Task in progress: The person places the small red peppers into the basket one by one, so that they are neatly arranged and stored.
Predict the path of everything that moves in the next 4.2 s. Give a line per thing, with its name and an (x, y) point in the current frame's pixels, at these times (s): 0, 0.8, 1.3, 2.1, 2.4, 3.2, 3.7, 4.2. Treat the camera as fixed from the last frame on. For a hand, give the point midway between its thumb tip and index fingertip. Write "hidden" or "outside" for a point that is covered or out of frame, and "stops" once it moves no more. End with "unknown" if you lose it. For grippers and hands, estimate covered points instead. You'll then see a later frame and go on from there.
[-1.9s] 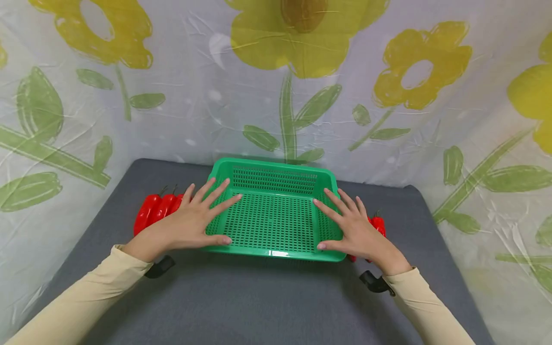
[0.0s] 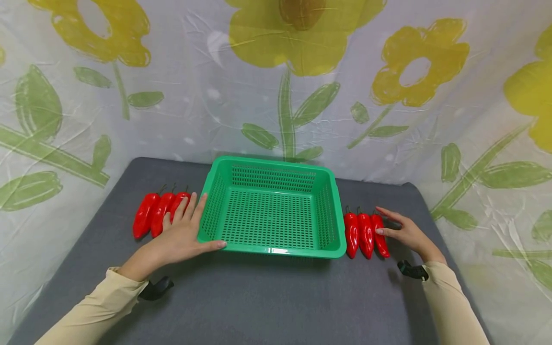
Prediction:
small red pepper: (379, 236) (378, 235) (379, 235) (383, 229) (379, 222) (359, 203) (341, 198) (322, 195)
right hand: (371, 219) (369, 221) (370, 220) (373, 215) (371, 207) (354, 188) (334, 182) (314, 180)

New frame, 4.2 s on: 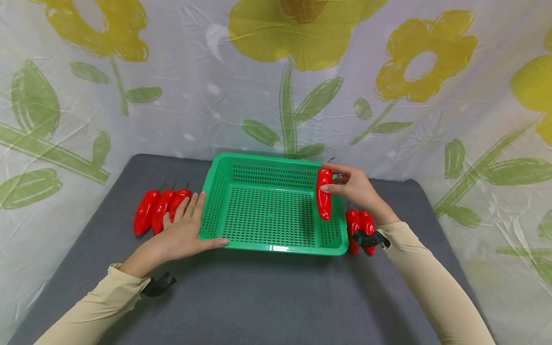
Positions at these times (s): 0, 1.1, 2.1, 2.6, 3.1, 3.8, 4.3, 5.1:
small red pepper: (324, 194) (290, 192) (259, 195) (247, 198) (239, 202) (231, 207) stops
right hand: (316, 177) (283, 176) (251, 180) (239, 184) (230, 187) (222, 192) stops

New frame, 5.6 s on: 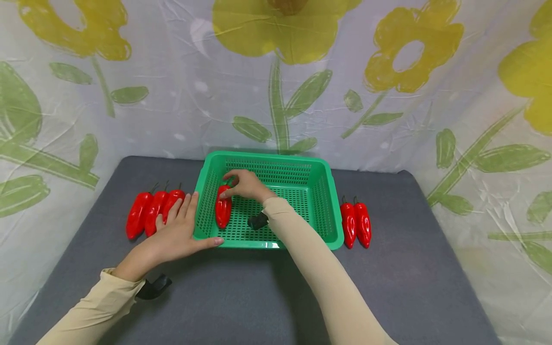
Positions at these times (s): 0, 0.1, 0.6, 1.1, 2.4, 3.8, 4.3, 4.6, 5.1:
right hand: (217, 187) (219, 186) (227, 174) (245, 164) (337, 178) (356, 210) stops

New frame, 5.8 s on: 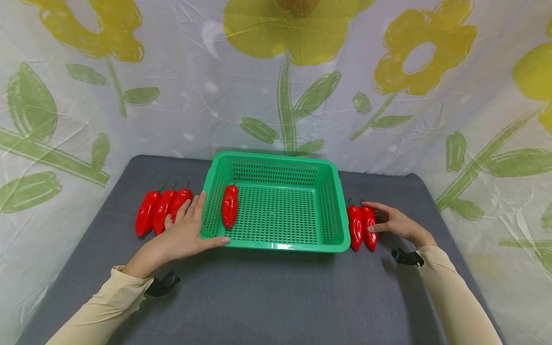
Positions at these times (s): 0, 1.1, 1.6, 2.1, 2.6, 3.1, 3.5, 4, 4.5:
small red pepper: (368, 228) (370, 228) (371, 227) (373, 225) (373, 220) (368, 215) (365, 210) (357, 202) (348, 199)
right hand: (359, 216) (361, 216) (361, 216) (364, 213) (363, 207) (358, 202) (354, 196) (347, 189) (337, 185)

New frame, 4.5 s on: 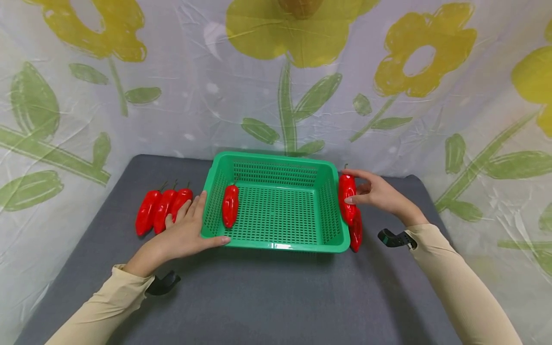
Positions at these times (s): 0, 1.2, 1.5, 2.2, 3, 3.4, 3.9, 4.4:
small red pepper: (348, 199) (323, 194) (315, 194) (297, 197) (286, 196) (282, 199) (274, 203) (265, 205)
right hand: (337, 185) (313, 181) (304, 181) (287, 186) (277, 185) (272, 187) (264, 192) (255, 193)

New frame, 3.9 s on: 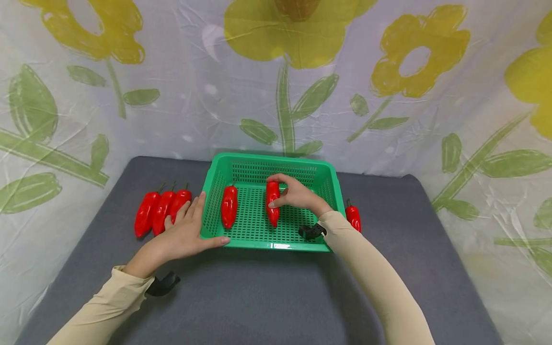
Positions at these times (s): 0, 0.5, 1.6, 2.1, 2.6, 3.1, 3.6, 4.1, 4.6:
small red pepper: (273, 203) (263, 205) (251, 207) (246, 207) stops
right hand: (263, 192) (254, 194) (240, 196) stops

